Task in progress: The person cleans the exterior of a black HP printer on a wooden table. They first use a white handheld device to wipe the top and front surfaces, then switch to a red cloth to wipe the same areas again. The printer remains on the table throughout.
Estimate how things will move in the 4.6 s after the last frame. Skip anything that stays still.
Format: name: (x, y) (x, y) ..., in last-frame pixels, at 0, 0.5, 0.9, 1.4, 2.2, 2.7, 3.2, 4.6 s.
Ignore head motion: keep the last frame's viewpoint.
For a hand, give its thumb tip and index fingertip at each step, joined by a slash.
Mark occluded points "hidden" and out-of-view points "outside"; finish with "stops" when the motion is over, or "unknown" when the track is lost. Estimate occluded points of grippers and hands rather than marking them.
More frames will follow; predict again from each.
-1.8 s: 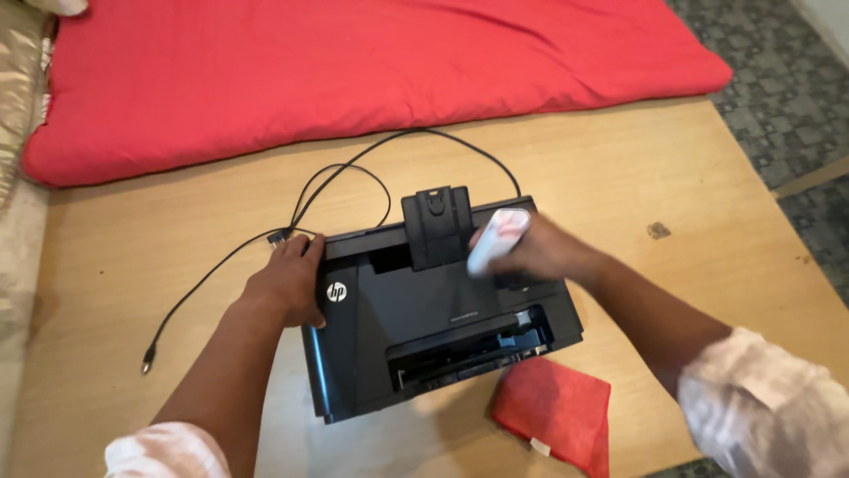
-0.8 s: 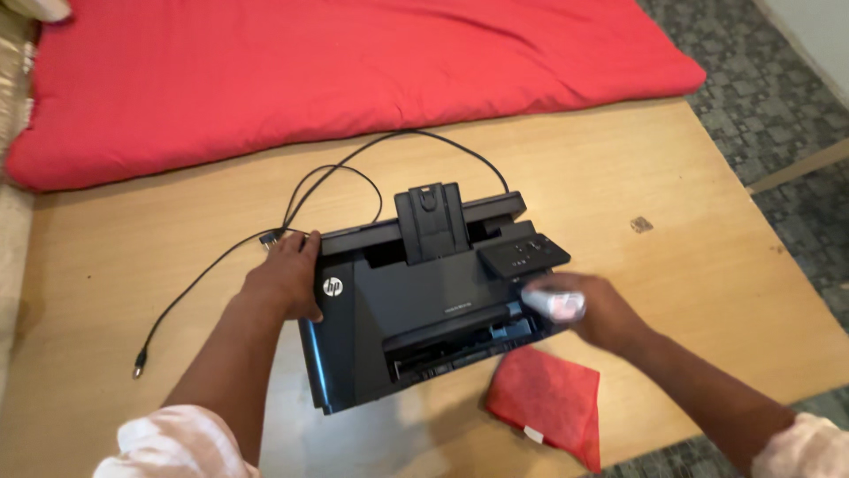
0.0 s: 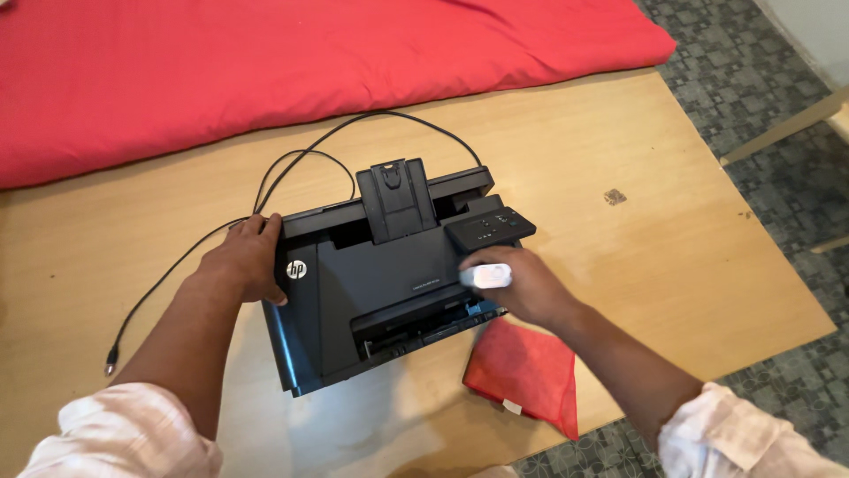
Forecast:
white handheld cleaning device: (486, 276) (556, 242) (552, 302) (461, 283) (385, 282) (458, 257) (497, 260) (580, 208)
red cloth: (524, 376) (524, 376) (524, 376) (524, 376) (524, 376) (524, 376) (524, 376) (478, 244)
left hand: (278, 309)/(276, 214) (278, 311)/(276, 215) (284, 285)/(274, 219) (330, 298)/(268, 222) (294, 337)/(282, 220) (298, 250)/(263, 220) (305, 231)/(272, 192) (451, 284)/(446, 227)
right hand: (474, 289)/(465, 269) (541, 263)/(535, 244) (541, 322)/(526, 301) (455, 296)/(440, 268) (392, 306)/(375, 278) (444, 283)/(440, 258) (473, 281)/(472, 256) (562, 219)/(597, 202)

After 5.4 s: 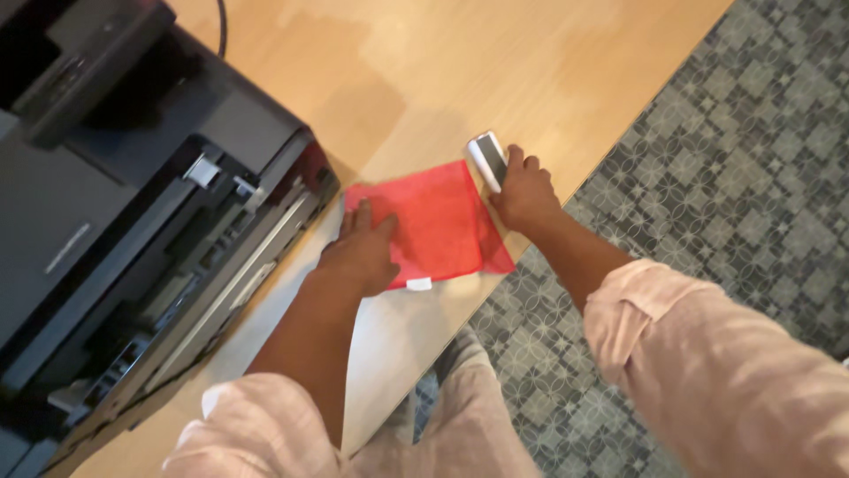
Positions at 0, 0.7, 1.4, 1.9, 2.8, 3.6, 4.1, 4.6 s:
white handheld cleaning device: (490, 163) (564, 334) stops
red cloth: (424, 226) (418, 239) (381, 283) (316, 229) (345, 278) (301, 232) (309, 254) (274, 334)
left hand: (391, 271)/(394, 219) (396, 285)/(370, 202) (376, 264)/(386, 264) (327, 193)/(344, 198) (284, 298)/(240, 222) (244, 251)/(238, 214) (240, 260)/(255, 234) (244, 252)/(249, 239)
right hand: (493, 199)/(514, 150) (422, 229)/(412, 225) (389, 240)/(385, 245) (325, 279)/(326, 184) (346, 349)/(313, 290) (334, 249)/(288, 210) (372, 297)/(307, 266) (287, 376)/(231, 330)

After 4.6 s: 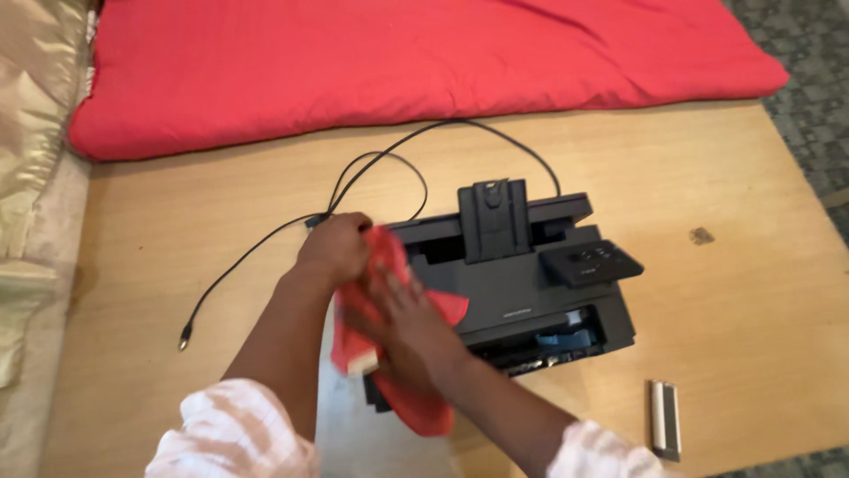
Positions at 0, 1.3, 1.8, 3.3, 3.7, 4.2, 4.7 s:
red cloth: (389, 325) (602, 279) (599, 268) (597, 253) (579, 250) (609, 280) (522, 278)
left hand: (364, 238)/(367, 226) (398, 318)/(368, 215) (394, 319)/(363, 213) (393, 317)/(365, 212) (393, 318)/(367, 213) (394, 309)/(364, 206) (394, 313)/(362, 208)
right hand: (379, 365)/(345, 309) (596, 257)/(593, 227) (539, 285)/(592, 228) (552, 284)/(563, 231) (547, 279)/(554, 227) (596, 300)/(605, 247) (513, 330)/(477, 284)

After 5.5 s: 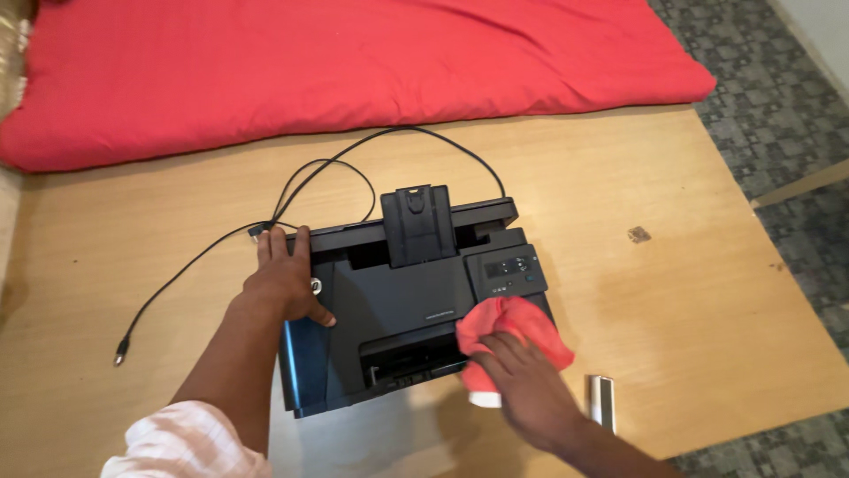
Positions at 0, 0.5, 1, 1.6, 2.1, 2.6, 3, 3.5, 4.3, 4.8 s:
red cloth: (509, 340) (523, 361) (527, 296) (526, 348) (460, 379) (365, 405) (361, 374) (357, 388) (383, 336) (380, 305)
left hand: (332, 329)/(301, 225) (334, 331)/(306, 226) (333, 329)/(307, 225) (333, 327)/(304, 221) (329, 328)/(300, 224) (332, 330)/(302, 224) (310, 333)/(310, 225) (299, 333)/(307, 227) (308, 331)/(298, 230) (307, 329)/(297, 228)
right hand: (502, 386)/(476, 348) (538, 388)/(503, 356) (534, 341)/(524, 267) (520, 393)/(521, 330) (474, 391)/(465, 358) (384, 362)/(378, 334) (370, 418)/(324, 380) (371, 435)/(322, 406) (357, 385)/(331, 331) (338, 336)/(341, 278)

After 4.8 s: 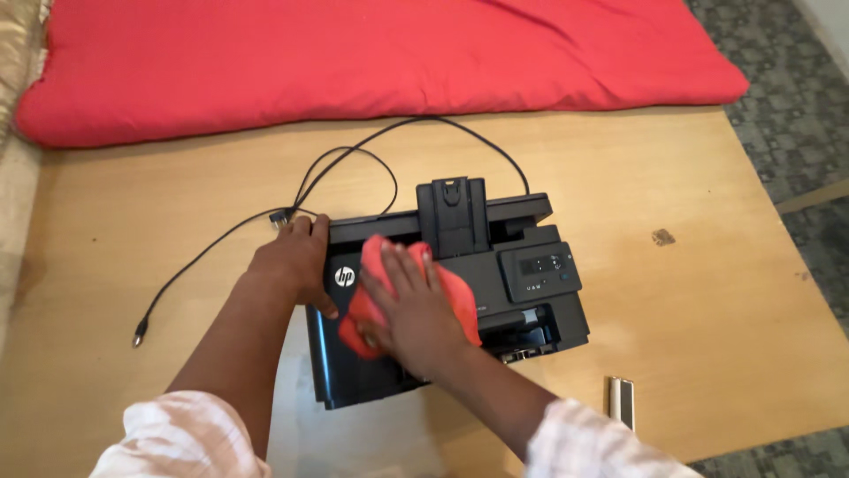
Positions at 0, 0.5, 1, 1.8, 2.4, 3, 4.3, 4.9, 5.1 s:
red cloth: (405, 297) (388, 350) (386, 382) (425, 297) (413, 329) (416, 307) (391, 281) (401, 265) (432, 271)
left hand: (329, 319)/(320, 215) (315, 270)/(325, 224) (311, 261)/(326, 228) (325, 291)/(323, 222) (323, 297)/(323, 233) (326, 297)/(325, 220) (313, 249)/(324, 226) (313, 244)/(321, 227) (337, 288)/(320, 233)
right hand: (362, 328)/(366, 268) (379, 369)/(349, 336) (368, 447)/(322, 404) (393, 306)/(391, 254) (371, 366)/(367, 312) (388, 323)/(396, 273) (350, 325)/(335, 275) (368, 298)/(347, 254) (411, 310)/(385, 266)

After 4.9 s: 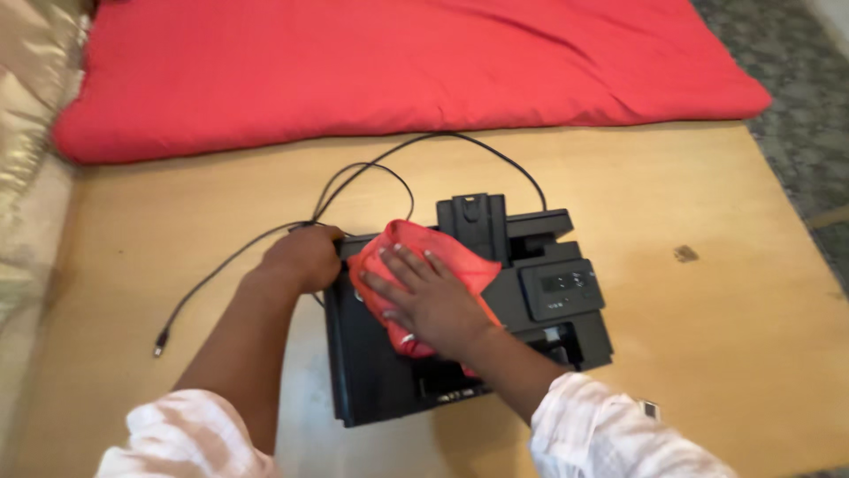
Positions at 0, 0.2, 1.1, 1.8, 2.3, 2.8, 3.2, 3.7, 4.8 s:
red cloth: (418, 281) (450, 287) (423, 324) (461, 290) (485, 267) (488, 231) (488, 231) (531, 264) (517, 257)
left hand: (332, 259)/(340, 243) (354, 304)/(339, 249) (342, 315)/(337, 252) (347, 314)/(342, 248) (349, 315)/(352, 245) (348, 318)/(354, 248) (348, 313)/(352, 247) (348, 311)/(352, 245) (347, 321)/(354, 246)
right hand: (386, 313)/(365, 270) (428, 327)/(403, 282) (418, 382)/(380, 341) (468, 316)/(438, 290) (497, 313)/(451, 266) (488, 282)/(444, 239) (517, 273)/(464, 235) (528, 309)/(486, 263) (496, 278)/(467, 252)

